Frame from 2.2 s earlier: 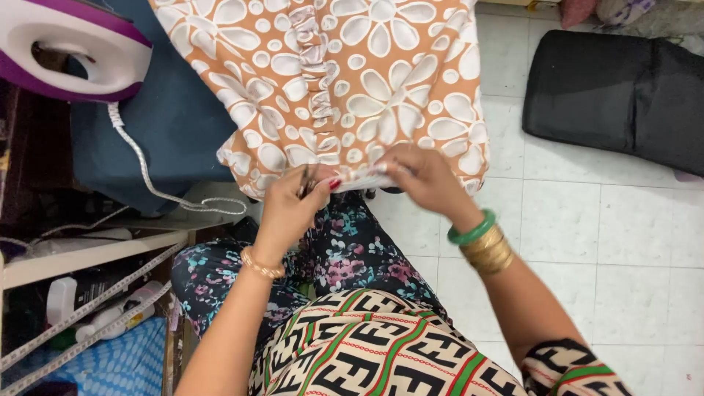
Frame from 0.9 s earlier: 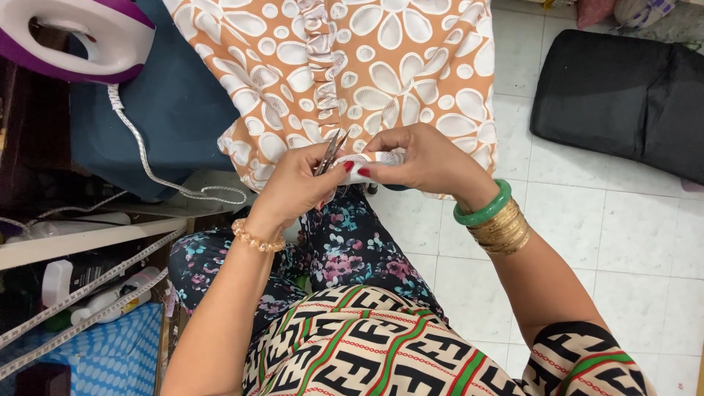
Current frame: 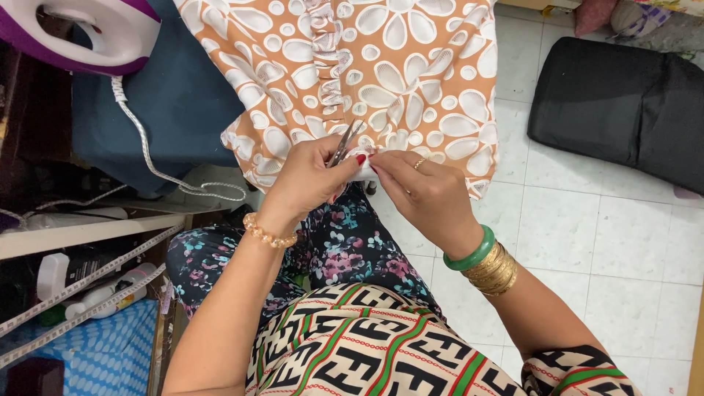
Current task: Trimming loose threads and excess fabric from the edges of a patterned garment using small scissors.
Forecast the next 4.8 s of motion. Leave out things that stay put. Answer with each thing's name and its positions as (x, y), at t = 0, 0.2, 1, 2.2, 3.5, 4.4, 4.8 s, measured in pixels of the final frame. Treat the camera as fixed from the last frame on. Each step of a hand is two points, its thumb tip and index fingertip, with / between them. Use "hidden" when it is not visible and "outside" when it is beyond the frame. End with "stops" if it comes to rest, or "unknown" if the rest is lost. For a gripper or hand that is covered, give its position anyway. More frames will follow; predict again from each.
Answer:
right hand: (378, 167)/(371, 161) (369, 170)/(370, 165) (371, 171)/(368, 157) (385, 170)/(383, 157) (377, 188)/(380, 179) (379, 177)/(377, 172) (375, 185)/(379, 175)

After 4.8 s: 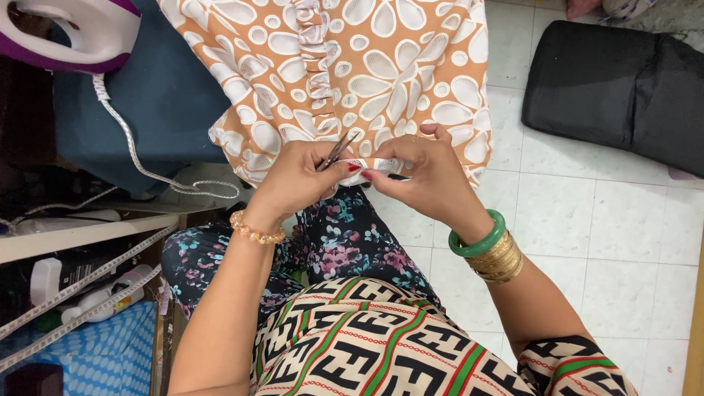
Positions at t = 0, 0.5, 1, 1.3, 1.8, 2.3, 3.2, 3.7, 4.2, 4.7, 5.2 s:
orange and white floral garment: (343, 84) (343, 86) (342, 87) (342, 89) (342, 90) (342, 90) (350, 106) (348, 106) (346, 97) (345, 102) (345, 105)
small metal thread scissors: (336, 151) (336, 151) (330, 145) (340, 139) (340, 131) (338, 134) hidden hidden (351, 209) stops
left hand: (348, 165)/(354, 166) (348, 168)/(352, 169) (348, 164)/(349, 167) (353, 162)/(353, 165) (355, 157)/(357, 161) (355, 159)/(357, 160) (348, 246)/(362, 242) (344, 214)/(357, 230) (356, 213)/(365, 220) stops
right hand: (367, 177)/(371, 166) (364, 180)/(367, 169) (382, 171)/(377, 168) (374, 174)/(368, 170) (372, 162)/(368, 161) (371, 169)/(368, 162) (371, 204)/(367, 186) (364, 200)/(354, 197) (373, 202)/(375, 177) stops

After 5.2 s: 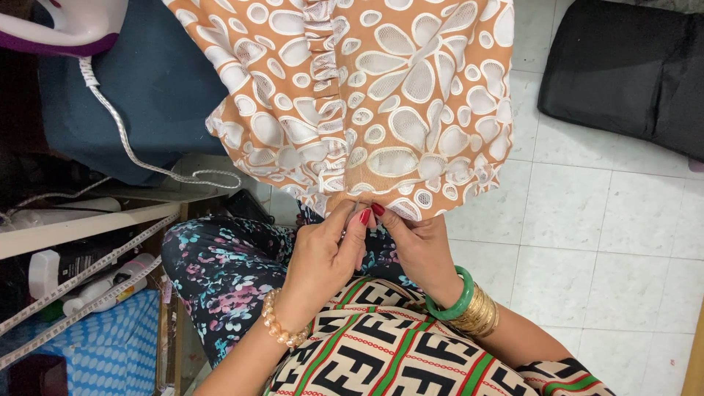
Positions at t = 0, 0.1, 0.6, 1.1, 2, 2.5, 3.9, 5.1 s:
small metal thread scissors: (354, 213) (354, 214) (354, 212) (342, 255) (320, 198) (327, 199) (316, 192) (317, 185)
left hand: (361, 216)/(370, 223) (361, 217)/(369, 223) (360, 215)/(372, 229) (373, 243)/(381, 240) (359, 187)/(356, 206) (360, 186)/(359, 208) (352, 182)/(355, 199) (349, 176)/(355, 188)
right hand: (381, 205)/(381, 176) (381, 205)/(381, 176) (383, 205)/(381, 178) (380, 204)/(372, 193) (383, 201)/(377, 193) (375, 198)/(375, 191) (423, 167)/(423, 159) (382, 178)/(371, 168)

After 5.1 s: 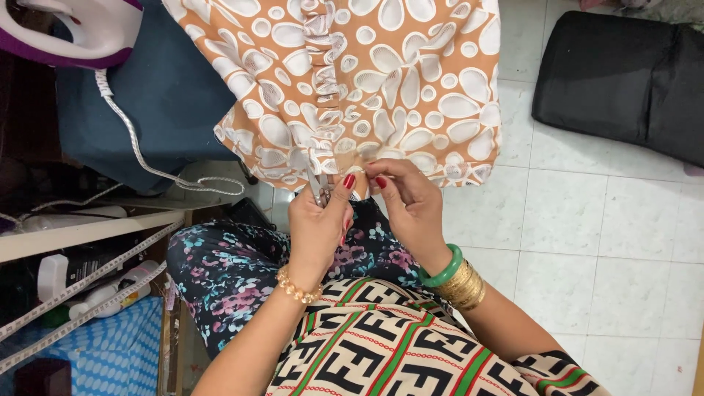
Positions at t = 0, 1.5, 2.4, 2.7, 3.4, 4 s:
orange and white floral garment: (350, 90) (350, 96) (352, 96) (356, 81) (346, 57) (346, 64)
small metal thread scissors: (318, 186) (322, 187) hidden hidden (318, 132) (324, 133)
left hand: (349, 177)/(354, 188) (344, 179)/(341, 221) (350, 238)/(320, 247) (356, 172)/(353, 163) (345, 135)/(335, 156) (340, 145)/(337, 156)
right hand: (379, 176)/(369, 167) (381, 190)/(366, 190) (404, 178)/(399, 185) (407, 172)/(404, 177) (365, 156)/(358, 100) (366, 151)/(358, 97)

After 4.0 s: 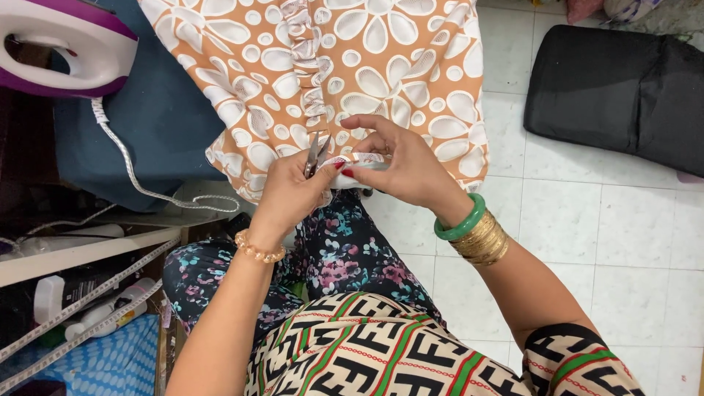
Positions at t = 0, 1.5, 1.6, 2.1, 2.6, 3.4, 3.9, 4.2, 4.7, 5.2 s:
orange and white floral garment: (334, 90) (334, 102) (335, 102) (337, 104) (338, 103) (336, 102) stops
small metal thread scissors: (315, 155) (314, 155) (312, 155) (318, 158) (312, 156) (314, 147) (315, 146) (328, 150) (337, 148) (342, 144)
left hand: (331, 166)/(328, 177) (337, 156)/(329, 184) (334, 156)/(325, 182) (337, 159)/(328, 186) (334, 158)/(323, 180) (337, 150)/(328, 174) (338, 148)/(332, 173) (345, 146)/(334, 175) (352, 148)/(339, 175) (355, 146)/(345, 172)
right hand: (355, 174)/(346, 122) (363, 173)/(356, 166) (372, 163)/(370, 156) (358, 170)/(354, 164) (366, 173)/(352, 153) (356, 159)/(356, 155) (373, 169)/(367, 157) (372, 171)/(361, 151) (378, 162)/(377, 164) (386, 176)/(380, 183)

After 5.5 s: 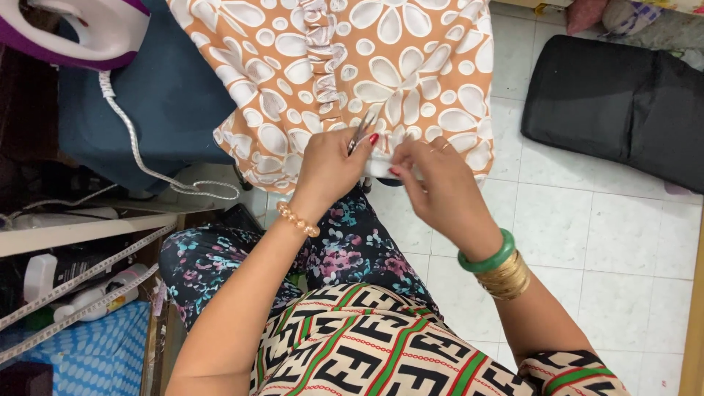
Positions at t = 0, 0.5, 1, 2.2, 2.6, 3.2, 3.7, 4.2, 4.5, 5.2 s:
orange and white floral garment: (349, 88) (348, 90) (350, 91) (356, 114) (355, 117) (353, 114) (351, 121) (350, 121) (350, 115) (362, 113)
small metal thread scissors: (361, 132) (358, 139) (362, 137) (318, 242) (360, 207) (318, 202) (308, 209) (309, 207) (272, 245) (334, 208)
left hand: (368, 136)/(362, 159) (366, 152)/(357, 170) (361, 152)/(358, 168) (339, 232)/(344, 228) (387, 212)/(368, 222) (349, 200)/(338, 213) (340, 206)/(327, 217) (339, 205)/(328, 212) (290, 235)/(297, 273) (371, 198)/(359, 234)
right hand: (397, 170)/(394, 162) (403, 162)/(390, 181) (392, 206)/(375, 221) (386, 213)/(386, 196) (385, 219)/(385, 196) (398, 207)/(388, 198) (395, 211)/(387, 200) (382, 204)/(394, 181) (381, 209)/(383, 193) (400, 214)/(396, 206)

